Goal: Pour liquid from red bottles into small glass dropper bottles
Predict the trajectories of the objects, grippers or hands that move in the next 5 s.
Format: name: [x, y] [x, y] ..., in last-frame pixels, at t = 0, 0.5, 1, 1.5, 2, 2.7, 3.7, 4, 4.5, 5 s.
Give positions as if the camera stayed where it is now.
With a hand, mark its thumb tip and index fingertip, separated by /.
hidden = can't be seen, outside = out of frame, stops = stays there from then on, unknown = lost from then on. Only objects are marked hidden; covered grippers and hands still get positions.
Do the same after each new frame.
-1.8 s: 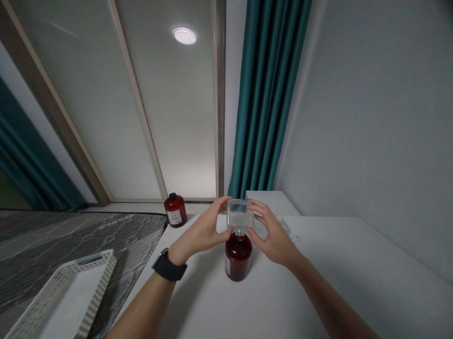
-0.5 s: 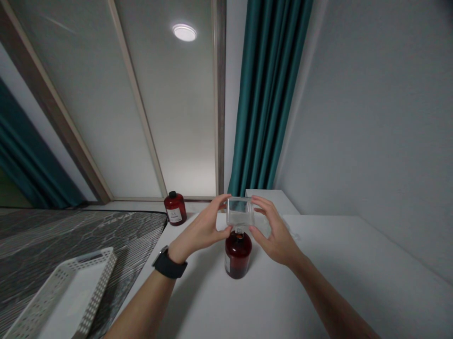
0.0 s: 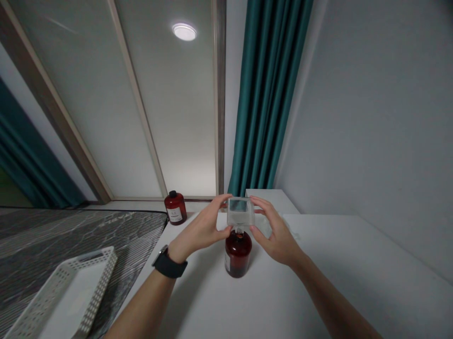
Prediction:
left hand: [232, 227]/[234, 197] [231, 227]/[234, 197] [231, 227]/[234, 196] [229, 226]/[234, 196] [229, 227]/[233, 196] [229, 228]/[234, 196] [229, 227]/[236, 201] [230, 227]/[237, 202] [230, 227]/[237, 204] [231, 227]/[237, 206]

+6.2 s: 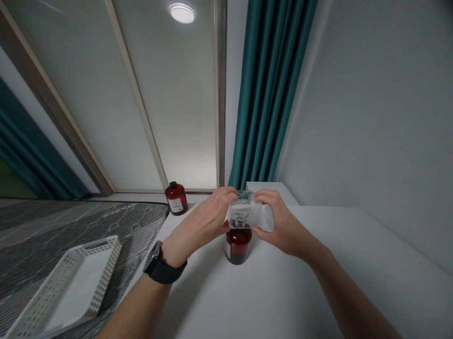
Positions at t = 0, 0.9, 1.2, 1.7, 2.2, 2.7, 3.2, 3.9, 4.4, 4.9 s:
left hand: [229, 217]/[240, 202] [234, 218]/[236, 185] [235, 219]/[238, 183] [234, 222]/[238, 186] [232, 228]/[241, 194] [233, 232]/[241, 199] [232, 230]/[241, 196] [235, 219]/[238, 191] [232, 234]/[238, 200] [233, 234]/[239, 201]
right hand: [255, 224]/[252, 201] [252, 213]/[252, 189] [255, 213]/[253, 189] [256, 219]/[256, 194] [255, 229]/[257, 198] [255, 232]/[254, 200] [255, 230]/[253, 199] [254, 220]/[253, 193] [256, 234]/[253, 204] [256, 235]/[251, 204]

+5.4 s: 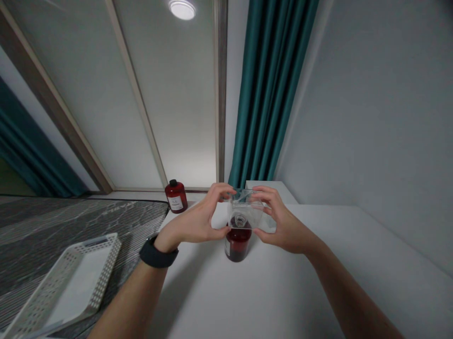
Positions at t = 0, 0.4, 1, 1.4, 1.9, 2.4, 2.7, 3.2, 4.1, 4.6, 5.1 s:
clear square glass bottle: [244, 209] [244, 208] [243, 204] [242, 201] [242, 198] [242, 201] [238, 200] [206, 207] [204, 242] [210, 243] [209, 241]
left hand: [231, 229]/[239, 195] [231, 229]/[237, 195] [231, 219]/[237, 187] [234, 213]/[235, 182] [236, 209]/[237, 182] [235, 215]/[238, 181] [232, 214]/[234, 184] [202, 222]/[198, 193] [201, 249]/[200, 226] stops
right hand: [254, 230]/[250, 200] [254, 229]/[248, 198] [252, 219]/[251, 190] [252, 207]/[251, 192] [248, 211]/[252, 189] [252, 201]/[257, 190] [250, 200]/[250, 193] [247, 206]/[240, 202] [242, 250]/[254, 221] [246, 242]/[257, 218] [255, 244]/[253, 225]

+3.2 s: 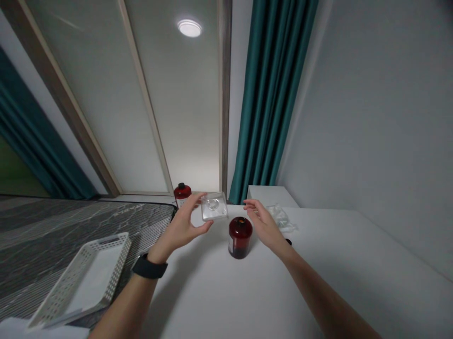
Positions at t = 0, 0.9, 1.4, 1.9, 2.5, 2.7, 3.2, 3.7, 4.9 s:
clear square glass bottle: [214, 206] [211, 238] [216, 239] [215, 238] [216, 234] [216, 232] [216, 233] [216, 233] [223, 249]
white dropper top with tube: hidden [295, 237] [295, 237] [295, 237] [295, 237] [295, 237] [292, 234] [301, 234] [265, 280]
left hand: [210, 220]/[207, 195] [209, 244]/[207, 224] [211, 247]/[210, 227] [209, 245]/[209, 225] [210, 239]/[206, 220] [210, 239]/[206, 220] [211, 238]/[206, 220] [211, 240]/[206, 223] [218, 261]/[222, 233]
right hand: [248, 207]/[243, 203] [244, 246]/[255, 221] [248, 240]/[257, 218] [256, 241]/[254, 224] [269, 232]/[262, 227] [287, 228]/[279, 223] [293, 234]/[286, 224] [287, 229]/[285, 223] [257, 256]/[253, 252]

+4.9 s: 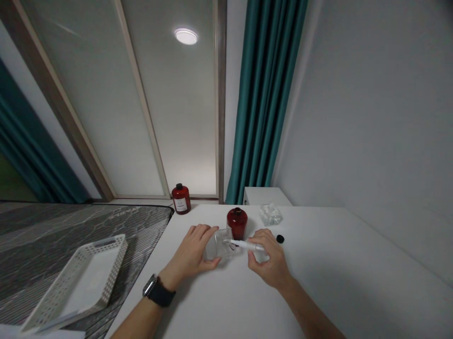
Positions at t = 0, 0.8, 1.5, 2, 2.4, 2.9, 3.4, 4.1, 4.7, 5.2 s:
clear square glass bottle: [220, 245] [234, 258] stops
white dropper top with tube: [253, 247] [244, 245] [238, 245] stops
left hand: [216, 256]/[219, 230] [230, 272]/[233, 244] [230, 265]/[231, 245] stops
right hand: [252, 249]/[248, 244] [242, 252]/[241, 230] [239, 253]/[241, 227] [238, 255]/[242, 224] [238, 252]/[244, 223] [239, 251]/[243, 223] [245, 257]/[246, 220] [243, 257]/[247, 220] [239, 254]/[248, 220] [238, 252]/[247, 220]

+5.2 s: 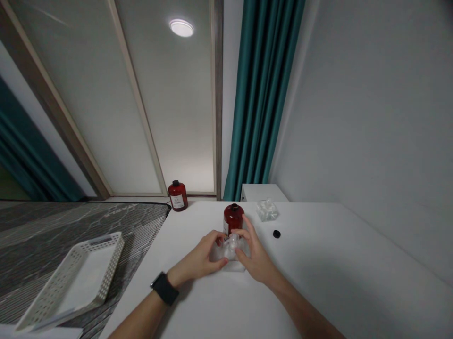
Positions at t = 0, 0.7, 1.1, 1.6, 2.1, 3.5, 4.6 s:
clear square glass bottle: [231, 255] [231, 254] [231, 254] [232, 253] [232, 253] [216, 243] [201, 227]
white dropper top with tube: [234, 241] [232, 240] [232, 240] [234, 239] [233, 239] [216, 228] [195, 213]
left hand: [226, 261]/[228, 240] [227, 260]/[227, 240] [227, 260]/[227, 241] [227, 260]/[228, 239] [228, 259]/[227, 240] [209, 248]/[210, 229] [191, 224]/[190, 209]
right hand: [235, 247]/[243, 216] [234, 247]/[239, 218] [234, 246]/[239, 217] [235, 246]/[239, 218] [234, 246]/[238, 218] [238, 246]/[236, 225] [245, 238]/[239, 227]

